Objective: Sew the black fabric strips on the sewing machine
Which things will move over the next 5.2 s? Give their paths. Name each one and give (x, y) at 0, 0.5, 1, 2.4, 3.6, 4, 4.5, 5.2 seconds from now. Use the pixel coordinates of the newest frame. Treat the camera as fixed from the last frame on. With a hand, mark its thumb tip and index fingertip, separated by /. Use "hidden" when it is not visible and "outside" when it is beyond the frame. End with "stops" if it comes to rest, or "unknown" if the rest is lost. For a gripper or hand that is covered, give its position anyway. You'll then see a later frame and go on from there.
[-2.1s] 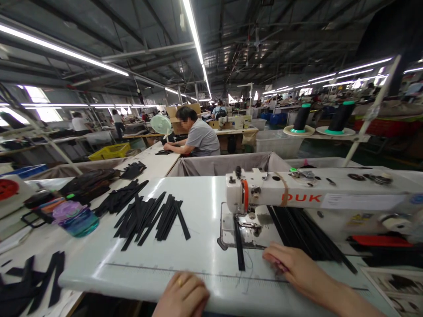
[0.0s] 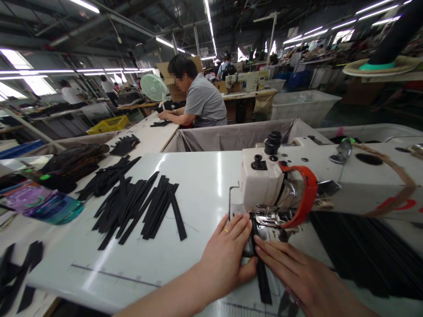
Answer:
metal thread snips: (288, 306) (288, 306) hidden hidden hidden (300, 240) (304, 231) (304, 226)
left hand: (256, 260)/(254, 224) (258, 257)/(255, 223) (261, 244)/(264, 234) (250, 236)/(256, 228) (253, 245)/(260, 252) (244, 232)/(241, 211) (262, 253)/(257, 227) (261, 252)/(257, 225)
right hand: (293, 274)/(255, 252) (296, 274)/(256, 250) (298, 258)/(279, 255) (283, 242)/(277, 236) (275, 229)/(270, 228) (285, 227)/(294, 237) (289, 219)/(287, 221) (291, 218)/(288, 219)

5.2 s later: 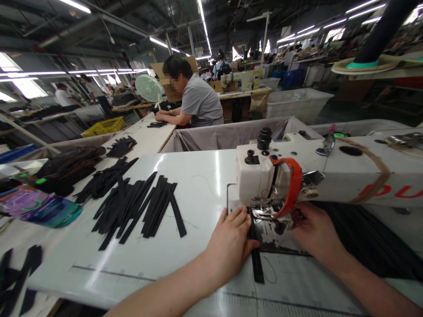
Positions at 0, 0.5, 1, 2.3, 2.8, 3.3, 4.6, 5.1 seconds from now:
black fabric strip: (255, 248) (255, 254) (256, 251) (253, 245) (251, 228) (249, 214) stops
left hand: (258, 244)/(254, 219) (256, 246)/(253, 223) (254, 250)/(254, 226) (250, 237)/(253, 223) (249, 227)/(253, 220) (247, 221)/(254, 223) (249, 226)/(252, 221) (247, 225)/(253, 222)
right hand: (285, 210)/(282, 212) (288, 217)/(283, 209) (343, 262)/(312, 232) (280, 301)/(262, 286) (270, 263)/(255, 249) (265, 229)/(254, 222) (266, 231)/(255, 223) (267, 231)/(256, 224)

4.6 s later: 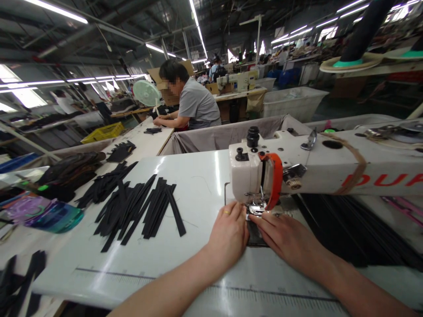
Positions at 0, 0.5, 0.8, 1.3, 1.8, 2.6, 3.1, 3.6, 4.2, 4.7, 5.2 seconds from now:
black fabric strip: (247, 210) (246, 209) (236, 212) (209, 222) (197, 223) (173, 218) stops
black fabric strip: hidden hidden hidden hidden hidden (253, 251) (252, 245) (253, 242) (251, 230) (248, 214) (247, 209)
right hand: (262, 227)/(252, 220) (264, 227)/(253, 221) (266, 228)/(253, 221) (298, 206)/(297, 201) (296, 209)/(291, 207) (270, 250)/(246, 241) (269, 244)/(247, 230) (270, 243)/(248, 232) (269, 249)/(253, 246) (261, 231)/(250, 225) (261, 227)/(250, 216)

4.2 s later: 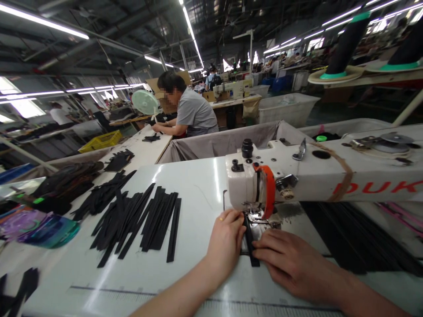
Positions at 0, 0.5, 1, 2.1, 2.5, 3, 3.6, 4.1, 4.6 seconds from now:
black fabric strip: (250, 238) (246, 221) (245, 216) (245, 218) (241, 216) (234, 258) (252, 262) (253, 262) (253, 255)
left hand: (243, 225)/(250, 228) (243, 227)/(250, 230) (245, 231)/(250, 225) (245, 227)/(251, 231) (234, 205)/(241, 204) (236, 223)/(235, 212) (246, 232)/(251, 231) stops
right hand: (268, 257)/(252, 255) (260, 239)/(249, 233) (260, 235)/(249, 224) (261, 233)/(250, 226) (264, 236)/(251, 227) (262, 249)/(248, 242) (268, 251)/(246, 247) (262, 250)/(247, 245) (262, 256)/(251, 253)

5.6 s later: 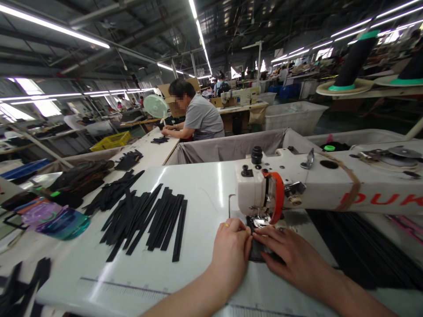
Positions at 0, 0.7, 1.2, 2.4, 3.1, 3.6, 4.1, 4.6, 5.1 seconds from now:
black fabric strip: (251, 226) (252, 225) (249, 222) (187, 227) stops
black fabric strip: hidden hidden hidden (262, 277) (263, 278) (256, 250) (253, 228) stops
left hand: (249, 236)/(253, 241) (250, 237)/(255, 241) (256, 231)/(252, 214) (251, 236)/(254, 237) (247, 235)/(256, 236) (247, 230)/(254, 233) (249, 234)/(254, 233) stops
right hand: (266, 249)/(252, 238) (266, 249)/(253, 239) (317, 218)/(315, 219) (268, 267)/(251, 251) (276, 268)/(251, 252) (274, 267)/(262, 272) (273, 246)/(254, 242) (272, 241)/(254, 236) (272, 245)/(254, 239)

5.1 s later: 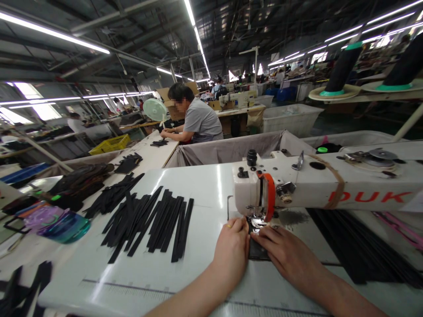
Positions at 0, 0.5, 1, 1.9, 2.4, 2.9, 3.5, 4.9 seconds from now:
black fabric strip: (249, 225) (245, 222) (252, 257) (255, 260) (252, 239) (250, 225) stops
left hand: (247, 235)/(255, 232) (233, 204)/(238, 203) (247, 241)/(248, 233) (251, 239)/(251, 231) (248, 235)/(250, 230) stops
right hand: (268, 243)/(251, 237) (272, 244)/(254, 237) (261, 272)/(251, 257) (265, 264)/(251, 250) (265, 267)/(256, 264) (263, 248)/(251, 236) (261, 243)/(249, 233) (261, 243)/(248, 232)

